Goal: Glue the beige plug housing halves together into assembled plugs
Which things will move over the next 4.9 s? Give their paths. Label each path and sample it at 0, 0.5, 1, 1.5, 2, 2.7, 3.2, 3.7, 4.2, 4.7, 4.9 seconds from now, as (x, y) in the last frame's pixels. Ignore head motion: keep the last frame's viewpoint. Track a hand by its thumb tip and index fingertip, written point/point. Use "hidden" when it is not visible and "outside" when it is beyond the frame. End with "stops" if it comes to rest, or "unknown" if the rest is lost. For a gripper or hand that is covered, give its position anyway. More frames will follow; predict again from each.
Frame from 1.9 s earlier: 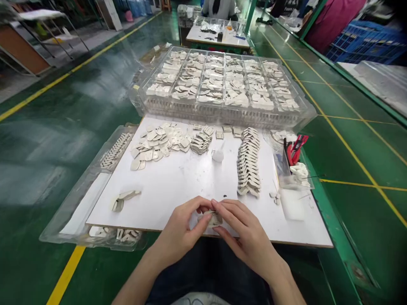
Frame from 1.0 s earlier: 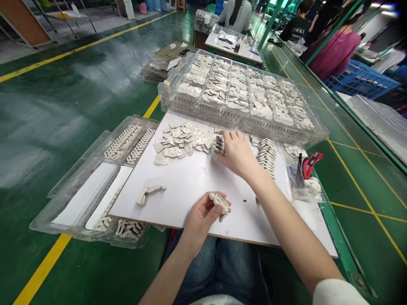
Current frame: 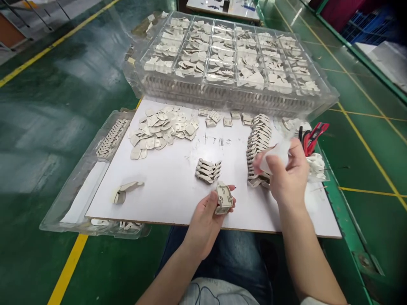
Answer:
white glue bottle: (276, 156) (294, 173) (278, 178) (276, 178) (276, 178) (277, 180) (280, 180) (277, 185) (280, 183) (284, 150) (238, 142)
left hand: (217, 188)/(233, 188) (228, 189)/(236, 187) (227, 190)/(236, 190) (227, 190)/(237, 189) (227, 190)/(236, 190) (226, 190)/(236, 189) (227, 190)/(237, 188) (227, 190)/(236, 188) (223, 189)/(235, 188) stops
right hand: (268, 154)/(277, 155) (302, 162)/(289, 180) (276, 164)/(280, 190) (275, 163)/(280, 189) (273, 164)/(278, 189) (274, 167)/(280, 191) (280, 167)/(283, 191) (274, 172)/(279, 195) (274, 170)/(282, 194) (291, 145)/(270, 160) (234, 147)/(233, 147)

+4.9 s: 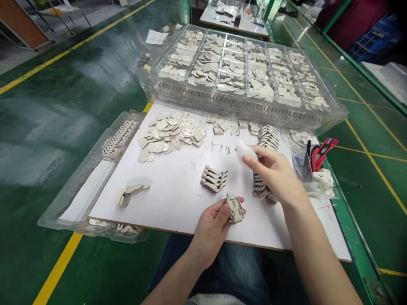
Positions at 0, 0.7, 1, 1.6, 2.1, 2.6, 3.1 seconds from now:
beige plug housing body: (235, 209) (223, 219) (225, 220) (220, 229) (235, 210) (232, 208) (231, 207)
white glue bottle: (246, 152) hidden hidden (233, 151) stops
rounded beige housing cover: hidden hidden (194, 138) (227, 201) (247, 204) stops
thin stick: hidden hidden hidden hidden (338, 186) (370, 197) (285, 187)
left hand: (230, 201)/(242, 201) (218, 217)/(239, 213) (219, 217)/(241, 212) (208, 234)/(234, 217) (225, 202)/(239, 198) (223, 195)/(240, 197) (222, 195)/(239, 197)
right hand: (243, 157)/(241, 157) (192, 138)/(197, 140) (198, 135)/(196, 140) (232, 201)/(235, 202) (351, 180)/(352, 187) outside (299, 179)/(289, 195)

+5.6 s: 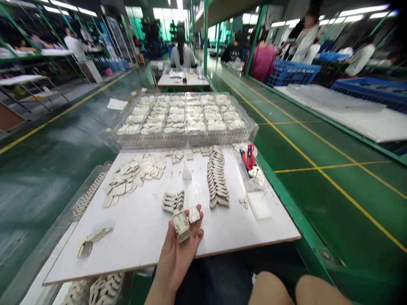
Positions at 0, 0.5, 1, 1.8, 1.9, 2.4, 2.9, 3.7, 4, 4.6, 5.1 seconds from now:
beige plug housing body: (181, 225) hidden hidden (193, 249) (192, 240) (188, 221) (187, 219) (189, 219) (189, 220) (188, 219) (191, 219)
rounded beige housing cover: (194, 215) hidden hidden (205, 230) (206, 224) (212, 215) (195, 220) stops

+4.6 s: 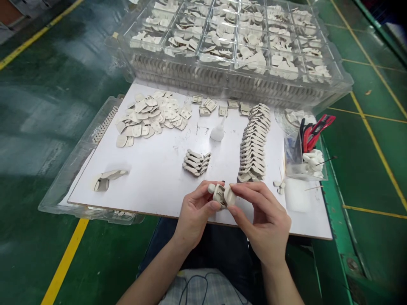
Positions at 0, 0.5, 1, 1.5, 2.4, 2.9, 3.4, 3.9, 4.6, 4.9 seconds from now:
rounded beige housing cover: (229, 196) (226, 196) (225, 196) (222, 192) (222, 188) (223, 191) (223, 189) (225, 191) (226, 194) (220, 193)
left hand: (221, 200)/(225, 187) (225, 199)/(232, 195) (222, 197)/(225, 202) (219, 192)/(222, 202) (219, 189)/(220, 200) (221, 191)/(221, 202) (221, 190)/(221, 203) (223, 191)/(221, 205) (223, 194)/(224, 199) (227, 191)/(221, 201)
right hand: (229, 205)/(232, 186) (227, 205)/(229, 190) (229, 198)/(228, 196) (226, 194)/(225, 196) (226, 195)/(224, 192) (226, 194)/(225, 197) (227, 193)/(225, 195) (228, 194)/(228, 199) (227, 198)/(228, 196) (225, 201)/(226, 199)

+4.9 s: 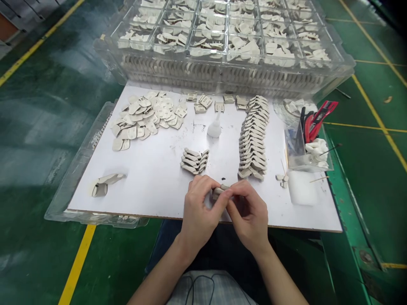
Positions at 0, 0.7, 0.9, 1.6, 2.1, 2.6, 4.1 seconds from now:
beige plug housing body: (220, 192) (224, 189) (223, 194) (224, 194) (225, 194) (228, 194) (222, 222)
rounded beige housing cover: (219, 191) (223, 192) (223, 192) (224, 192) (225, 193) (228, 193) (224, 220)
left hand: (226, 189)/(221, 199) (224, 187)/(221, 202) (217, 185)/(221, 203) (217, 187)/(224, 202) (223, 193)/(225, 202) (224, 197)/(228, 199) (217, 228)/(218, 209)
right hand: (226, 199)/(226, 197) (225, 197)/(226, 198) (226, 196)/(227, 197) (228, 196)/(228, 196) (228, 195)/(228, 198) (231, 198)/(231, 195) (231, 225)/(217, 204)

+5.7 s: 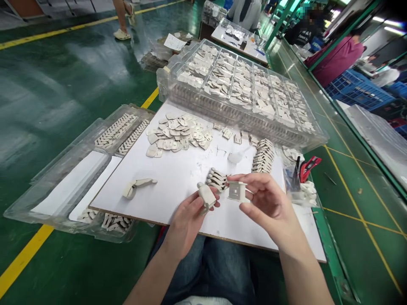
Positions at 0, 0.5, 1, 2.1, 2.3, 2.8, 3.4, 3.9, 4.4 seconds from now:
beige plug housing body: (207, 196) (228, 221) (241, 240) hidden hidden (226, 208) (229, 207) stops
white glue bottle: (235, 158) (235, 158) (235, 158) hidden hidden (286, 194) (282, 197) (281, 197) (287, 198)
rounded beige housing cover: (208, 195) (229, 220) (243, 242) hidden hidden (226, 204) (229, 204) stops
square beige housing half: (237, 192) (243, 210) (248, 209) hidden hidden (241, 199) stops
left hand: (203, 194)/(215, 191) (222, 224)/(240, 217) (244, 253)/(251, 229) (206, 191)/(220, 186) unknown
right hand: (239, 203)/(242, 185) (248, 225)/(248, 199) (252, 202)/(248, 196) unknown

